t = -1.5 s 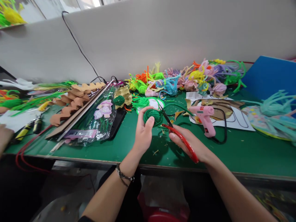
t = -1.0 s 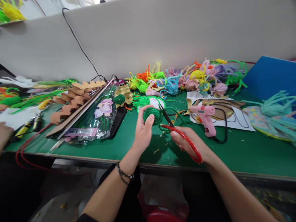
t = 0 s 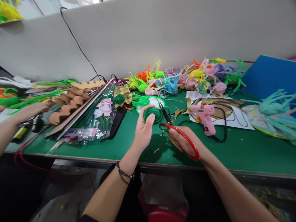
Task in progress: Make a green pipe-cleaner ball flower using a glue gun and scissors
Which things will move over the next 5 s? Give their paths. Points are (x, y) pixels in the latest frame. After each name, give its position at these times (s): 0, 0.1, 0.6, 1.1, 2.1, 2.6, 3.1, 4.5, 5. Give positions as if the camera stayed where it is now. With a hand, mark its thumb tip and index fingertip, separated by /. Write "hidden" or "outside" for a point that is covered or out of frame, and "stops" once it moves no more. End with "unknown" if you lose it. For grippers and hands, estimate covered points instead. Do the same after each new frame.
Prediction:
dark green pipe-cleaner ball: (153, 115) (152, 116) (154, 116) (154, 116) (153, 116) (149, 112) (154, 116) (157, 119) (158, 119)
red and yellow handled scissors: (178, 134) (178, 134) (182, 135) (182, 130) (174, 128) stops
short dark green pipe cleaner: hidden hidden hidden hidden hidden (162, 121) (234, 100) (180, 119) (180, 124)
left hand: (152, 113)/(154, 108) (154, 114)/(155, 108) (155, 114)/(157, 110) (154, 114)/(156, 108) (153, 114)/(152, 107) (149, 109)/(149, 110) (158, 114)/(156, 114) (153, 114)/(157, 109) (162, 115)/(162, 114)
right hand: (167, 128)/(179, 141) (169, 129)/(177, 141) (176, 131)/(181, 143) (173, 123)/(183, 139) (173, 126)/(171, 125) (166, 124)/(166, 128) (207, 110)/(203, 111) (176, 117)/(175, 123) (175, 123)/(173, 127)

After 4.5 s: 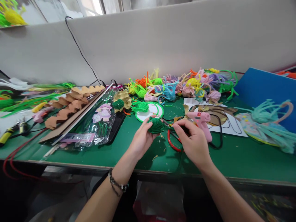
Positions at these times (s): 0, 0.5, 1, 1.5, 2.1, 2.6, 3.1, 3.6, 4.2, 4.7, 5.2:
dark green pipe-cleaner ball: (156, 126) (158, 126) (159, 127) (160, 128) (161, 129) (162, 129) (163, 130) (162, 129) (163, 129) stops
short dark green pipe cleaner: (178, 126) (178, 131) (182, 135) (181, 139) (181, 139) (181, 140) (182, 163) (172, 160) (179, 157) (176, 161) (178, 166)
left hand: (153, 120)/(156, 115) (162, 123)/(161, 120) (165, 126)/(163, 120) (166, 126)/(164, 121) (167, 128)/(165, 122) (167, 129)/(165, 122) (169, 129)/(167, 123) (166, 126)/(163, 120) (167, 128)/(165, 122) (165, 128)/(164, 120) (170, 130)/(168, 123)
right hand: (175, 124)/(173, 130) (174, 130)/(172, 134) (176, 133)/(173, 135) (173, 134)/(169, 137) (173, 135)/(173, 140) (174, 137)/(173, 142) (174, 136)/(174, 140) (171, 131)/(172, 133) (176, 132)/(177, 133) (174, 133)/(174, 134) (177, 134)/(178, 137)

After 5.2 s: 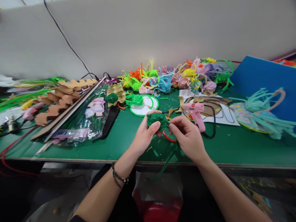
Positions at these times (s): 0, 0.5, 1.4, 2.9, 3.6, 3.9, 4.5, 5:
dark green pipe-cleaner ball: (157, 121) (155, 120) (154, 119) (164, 132) (161, 133) (161, 132) (160, 126) (162, 130)
short dark green pipe cleaner: (170, 156) (170, 149) (167, 151) (170, 144) (160, 161) (162, 162) (149, 149) (151, 151)
left hand: (161, 121)/(161, 114) (159, 119)/(158, 113) (160, 119)/(157, 114) (172, 136)/(170, 130) (169, 139)/(169, 132) (168, 132)/(169, 130) (165, 122)/(162, 113) (167, 132)/(167, 124)
right hand: (169, 125)/(170, 128) (169, 125)/(170, 126) (166, 125)/(167, 127) (175, 121)/(176, 122) (187, 116)/(187, 120) (172, 120)/(173, 121) (167, 123)/(174, 130) (164, 124)/(171, 131)

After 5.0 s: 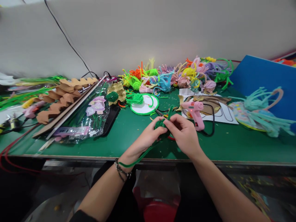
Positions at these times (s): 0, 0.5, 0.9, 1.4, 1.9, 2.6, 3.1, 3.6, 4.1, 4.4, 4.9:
dark green pipe-cleaner ball: (161, 128) (166, 132) (168, 133) (166, 131) (165, 134) hidden hidden hidden (148, 126) stops
short dark green pipe cleaner: (151, 148) (158, 146) (174, 127) (180, 116) (193, 108) (169, 123) (229, 150) (169, 137) (167, 137) (170, 134) (171, 129)
left hand: (167, 129)/(167, 122) (171, 135)/(174, 127) (174, 138)/(174, 129) (173, 134)/(172, 125) (170, 141)/(171, 129) (156, 126)/(154, 121) (153, 124)/(150, 118) (152, 122)/(148, 114) (158, 129)/(159, 127) (168, 137)/(164, 139) (167, 130)/(166, 134)
right hand: (164, 121)/(171, 129) (172, 119)/(179, 128) (175, 108)/(176, 115) (172, 117)/(169, 127) (180, 110)/(170, 118) (157, 132)/(145, 144) (220, 149)/(186, 144) (186, 132)/(173, 128) (176, 129)/(174, 131) (171, 129)/(172, 133) (174, 123)/(172, 133)

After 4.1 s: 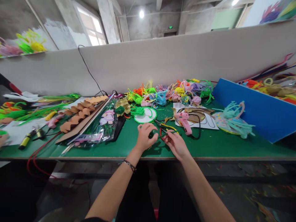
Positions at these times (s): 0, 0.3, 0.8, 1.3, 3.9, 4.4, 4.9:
short dark green pipe cleaner: (162, 137) (165, 136) (166, 132) (165, 130) (182, 76) hidden hidden
left hand: (157, 133)/(157, 131) (164, 138)/(161, 140) (162, 132)/(163, 136) (162, 128)/(162, 131) unknown
right hand: (168, 130)/(168, 133) (166, 131)/(167, 135) (167, 127)/(167, 136) (167, 127)/(168, 139) (165, 82)/(165, 87) (152, 87)/(153, 92) (150, 109)/(151, 114)

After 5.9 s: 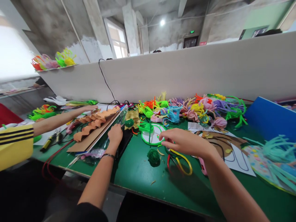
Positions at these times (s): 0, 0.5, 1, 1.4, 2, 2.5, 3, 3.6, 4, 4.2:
clear plastic bag of green pipe cleaners: (118, 126) (151, 117) (159, 117) (161, 113) (142, 103) (143, 106) stops
long dark green pipe cleaners: hidden hidden (183, 107) (180, 110) outside (191, 125) (177, 114) (200, 99) (223, 141) (212, 129)
left hand: (119, 128)/(121, 128) (141, 125)/(145, 121) (145, 127)/(149, 124) (141, 119)/(147, 117) (141, 106)/(144, 102) (160, 102)/(161, 92) (172, 114)/(174, 119) (160, 111)/(162, 116) (166, 124)/(166, 131) (169, 118)/(168, 125)
right hand: (162, 142)/(162, 146) (167, 129)/(165, 125) (199, 98)/(192, 95) (201, 104)/(200, 99) outside (192, 121)/(182, 125) (185, 114)/(178, 114) (240, 95)/(243, 92) (240, 89)/(243, 105) (216, 100)/(212, 99)

